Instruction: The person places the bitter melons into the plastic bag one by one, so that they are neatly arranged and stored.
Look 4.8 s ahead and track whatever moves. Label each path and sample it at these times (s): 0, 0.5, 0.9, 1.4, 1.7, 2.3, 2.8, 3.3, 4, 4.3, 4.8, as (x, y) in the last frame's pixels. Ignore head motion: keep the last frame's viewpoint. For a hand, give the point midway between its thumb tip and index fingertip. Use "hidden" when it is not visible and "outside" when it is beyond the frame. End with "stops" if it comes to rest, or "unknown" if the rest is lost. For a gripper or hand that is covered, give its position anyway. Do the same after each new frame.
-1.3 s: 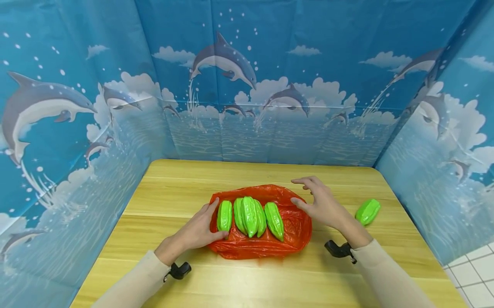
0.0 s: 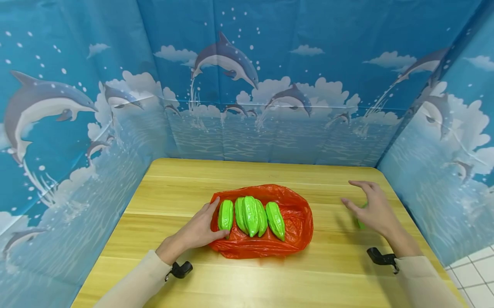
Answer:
green bitter melon: (360, 223) (360, 223) (360, 223) (360, 223) (370, 213) (364, 211) (357, 211) (346, 207) (322, 199) (299, 205) (275, 208)
right hand: (352, 190) (371, 195) (379, 201) (379, 202) (376, 204) (372, 205) (364, 205) (349, 201) (320, 194) (298, 199) (276, 205)

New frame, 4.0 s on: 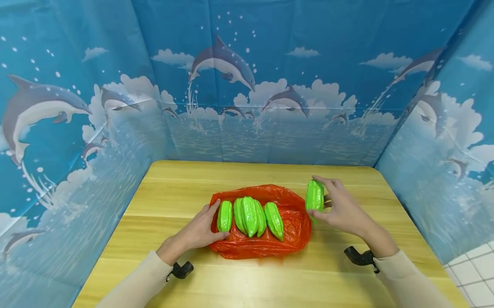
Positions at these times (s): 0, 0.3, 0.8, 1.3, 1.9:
green bitter melon: (315, 198) (294, 204) (272, 208) (267, 209) (266, 211)
right hand: (318, 194) (296, 199) (274, 205) (270, 207) (270, 209)

